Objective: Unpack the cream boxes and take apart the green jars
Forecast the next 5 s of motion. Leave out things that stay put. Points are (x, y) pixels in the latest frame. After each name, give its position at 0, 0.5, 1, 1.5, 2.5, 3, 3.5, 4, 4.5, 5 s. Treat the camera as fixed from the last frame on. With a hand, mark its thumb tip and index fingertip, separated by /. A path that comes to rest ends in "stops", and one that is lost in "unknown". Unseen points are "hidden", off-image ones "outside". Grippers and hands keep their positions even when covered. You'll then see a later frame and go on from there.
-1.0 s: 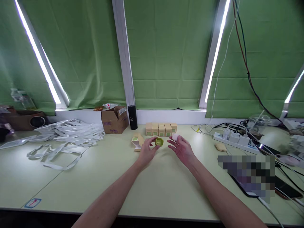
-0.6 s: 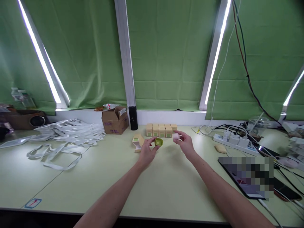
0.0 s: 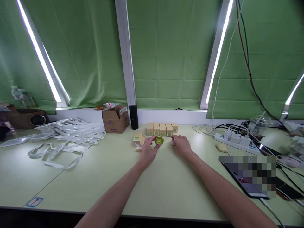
green jar lid: (159, 141) (159, 139) (164, 141) (167, 143) (166, 145) (166, 147) (166, 145) (165, 145) (164, 146) (166, 148)
left hand: (158, 145)/(158, 136) (159, 144)/(157, 137) (162, 142)/(162, 142) (163, 144)/(166, 148) (161, 145)/(163, 145) (162, 147)/(162, 147) (163, 147)/(163, 140) (164, 150)/(164, 141) (163, 149)/(164, 142) (165, 150)/(168, 144)
right hand: (179, 145)/(172, 139) (176, 144)/(171, 138) (165, 150)/(166, 138) (166, 148)/(168, 139) (166, 150)/(165, 142) (166, 152)/(164, 144) (166, 150)/(163, 140) (168, 149)/(165, 138) (169, 148)/(164, 145) (170, 146)/(166, 147)

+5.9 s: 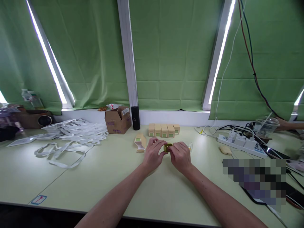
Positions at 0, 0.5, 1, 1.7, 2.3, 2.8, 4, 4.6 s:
green jar lid: (167, 148) (167, 147) (161, 143) (155, 139) (152, 138) (157, 137) (156, 143) (156, 142)
left hand: (165, 150)/(168, 144) (165, 149)/(167, 143) (160, 146)/(161, 139) (155, 139)/(154, 140) (151, 137)/(152, 142) (156, 141)/(156, 145) (154, 145)/(155, 148) (154, 146)/(155, 146)
right hand: (171, 148)/(169, 152) (170, 148)/(168, 153) (168, 149)/(166, 152) (169, 143)/(166, 145) (170, 153)/(167, 155) (172, 157)/(170, 158) (185, 144)/(182, 134) (179, 132)/(176, 124)

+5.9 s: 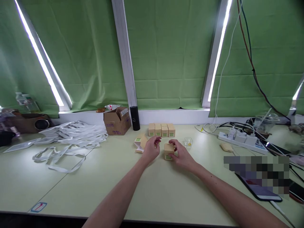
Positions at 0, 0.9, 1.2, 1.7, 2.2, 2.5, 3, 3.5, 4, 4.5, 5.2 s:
cream box with green label: (169, 151) (169, 152) (170, 152) (168, 148) (169, 148) (169, 148) (169, 147) (170, 149) (168, 148) (167, 149) (167, 144)
left hand: (157, 145)/(161, 139) (160, 155)/(162, 145) (166, 157)/(163, 145) (167, 154)/(165, 145) (164, 153)/(168, 149) (165, 152)/(169, 149) (166, 153)/(166, 144) (167, 156)/(171, 146) (166, 155)/(168, 140) (166, 154)/(168, 140) (165, 152)/(168, 139)
right hand: (172, 155)/(169, 144) (179, 151)/(176, 144) (178, 152)/(175, 146) (178, 149)/(175, 144) (174, 152)/(174, 144) (174, 153)/(173, 144) (182, 143)/(181, 138) (186, 147)/(175, 143) (180, 148)/(172, 145) (175, 149)/(172, 151) (180, 141)/(180, 143)

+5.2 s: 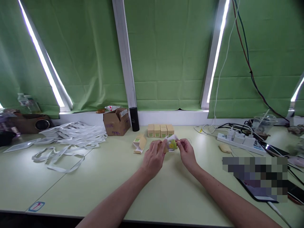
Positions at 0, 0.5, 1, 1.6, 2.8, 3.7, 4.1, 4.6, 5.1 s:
cream box with green label: (165, 144) (157, 140) (158, 141) (163, 144) (168, 142) (168, 141) (168, 143) (169, 145) (169, 146)
green jar lid: (173, 145) (176, 146) (171, 154) stops
clear jar base with white insert: (171, 146) (173, 149) (171, 159) stops
left hand: (163, 152)/(167, 139) (156, 144)/(153, 134) (154, 142)/(156, 137) (157, 144)/(160, 139) (166, 152)/(165, 139) (166, 154)/(165, 140) (163, 150)/(166, 139) (169, 157)/(167, 141) (164, 148)/(166, 145)
right hand: (178, 142)/(178, 144) (179, 142)/(179, 144) (173, 150)/(171, 151) (170, 149)/(168, 147) (171, 146)/(171, 143) stops

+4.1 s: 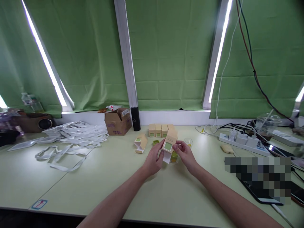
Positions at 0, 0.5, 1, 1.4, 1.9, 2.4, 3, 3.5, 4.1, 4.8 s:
cream box with green label: (169, 143) (170, 145) (171, 146) (168, 141) (164, 143) (147, 139) (147, 145) (147, 143) (147, 140) (147, 143)
left hand: (164, 150)/(167, 139) (170, 157)/(168, 141) (165, 148)/(168, 144) (162, 146)/(160, 146) (155, 145)/(158, 145) (143, 138)/(142, 141) (148, 143)/(145, 136) (149, 146)/(146, 140) (154, 146)/(154, 138) (170, 161)/(171, 151)
right hand: (174, 144)/(173, 144) (174, 146)/(170, 146) (174, 145)/(172, 144) (174, 145)/(172, 145) (177, 145)/(175, 145) (176, 145)/(175, 145) (175, 146)/(174, 145) (175, 147)/(173, 146) (181, 144)/(180, 142) (179, 151)/(176, 146)

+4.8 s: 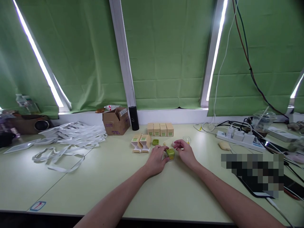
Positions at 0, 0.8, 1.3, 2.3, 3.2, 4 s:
green jar lid: (171, 152) (166, 146) (167, 147) (168, 149) (167, 149) (157, 144)
clear jar base with white insert: (171, 157) (169, 148) (167, 149) (170, 149) (170, 149) (176, 142)
left hand: (168, 159)/(169, 150) (161, 144)/(163, 145) (165, 147)/(164, 144) (164, 152)/(167, 152) (162, 150)/(165, 152) (156, 140)/(153, 143)
right hand: (177, 149)/(175, 144) (172, 148)/(169, 144) (169, 153)/(169, 144) (172, 152)/(170, 143) (169, 155)/(166, 146) (178, 145)/(178, 136)

